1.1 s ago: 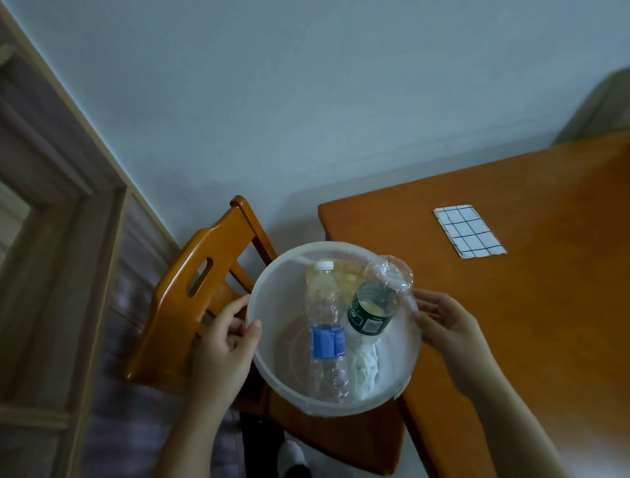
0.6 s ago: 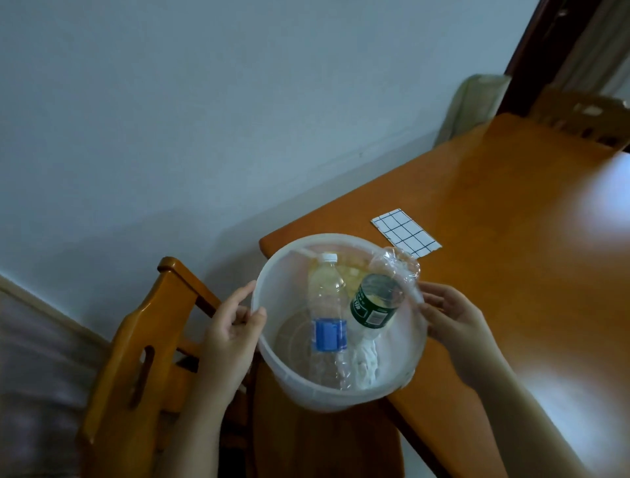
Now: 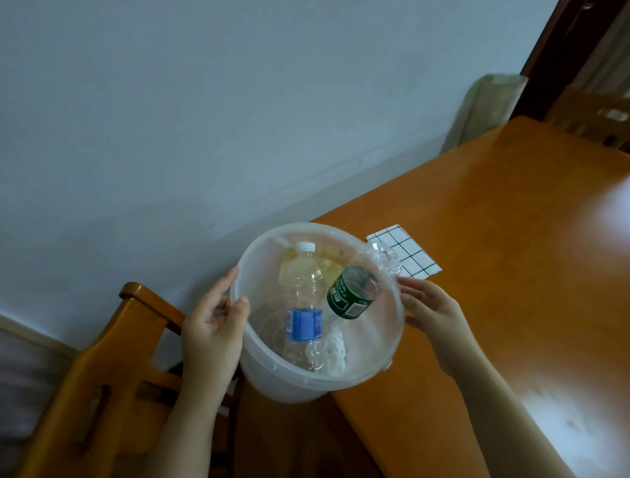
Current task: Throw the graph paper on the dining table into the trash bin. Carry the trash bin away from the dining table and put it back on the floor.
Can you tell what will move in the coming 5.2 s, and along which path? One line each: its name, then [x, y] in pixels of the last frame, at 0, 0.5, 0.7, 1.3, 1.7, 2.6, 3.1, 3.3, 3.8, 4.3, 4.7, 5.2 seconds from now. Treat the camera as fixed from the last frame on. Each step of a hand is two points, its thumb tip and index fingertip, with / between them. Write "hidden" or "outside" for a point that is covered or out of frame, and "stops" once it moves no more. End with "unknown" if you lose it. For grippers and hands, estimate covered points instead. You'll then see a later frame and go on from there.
translucent white plastic trash bin: [317, 312] [313, 269] [324, 262] [329, 270] [322, 289] [305, 329] [306, 335] [306, 340] [297, 350] [286, 377] [318, 395] outside
white graph paper with black grid: [406, 252] [406, 252] [404, 252] [399, 281] [397, 302] [380, 263] [307, 326] [304, 339] [294, 355] [287, 378] [308, 409] outside
left hand: [243, 297]/[240, 269] [252, 265]/[245, 236] [266, 260]/[263, 233] [267, 270]/[270, 239] [256, 285]/[254, 258] [235, 314]/[223, 286] [236, 320]/[225, 292] [233, 325]/[221, 299] [205, 340]/[196, 319] [206, 361]/[199, 328] [242, 376]/[239, 343] [406, 450]/[423, 424]
right hand: [398, 293]/[394, 279] [405, 271]/[407, 262] [408, 273]/[414, 260] [404, 303]/[411, 297] [409, 324]/[408, 323] [415, 290]/[419, 288] [364, 335]/[358, 319] [382, 326]/[379, 315] [393, 324]/[387, 307] [373, 356]/[371, 335] [412, 402]/[413, 378] outside

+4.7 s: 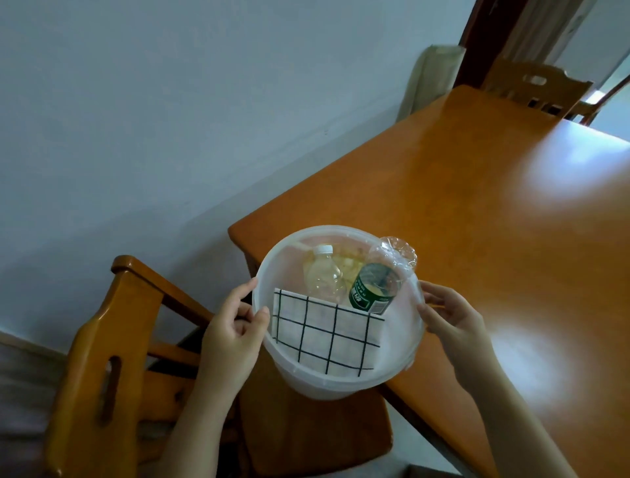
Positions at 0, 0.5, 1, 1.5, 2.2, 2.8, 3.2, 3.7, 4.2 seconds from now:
translucent white plastic trash bin: [338, 311] [509, 351] outside outside outside outside outside outside outside
white graph paper with black grid: [326, 333] [485, 379] outside outside outside outside outside outside [624, 455]
left hand: [266, 308]/[259, 279] [421, 328]/[434, 298] outside outside outside outside outside outside [590, 431]/[598, 420]
right hand: [415, 304]/[413, 285] [604, 373]/[615, 351] outside outside outside outside outside outside outside

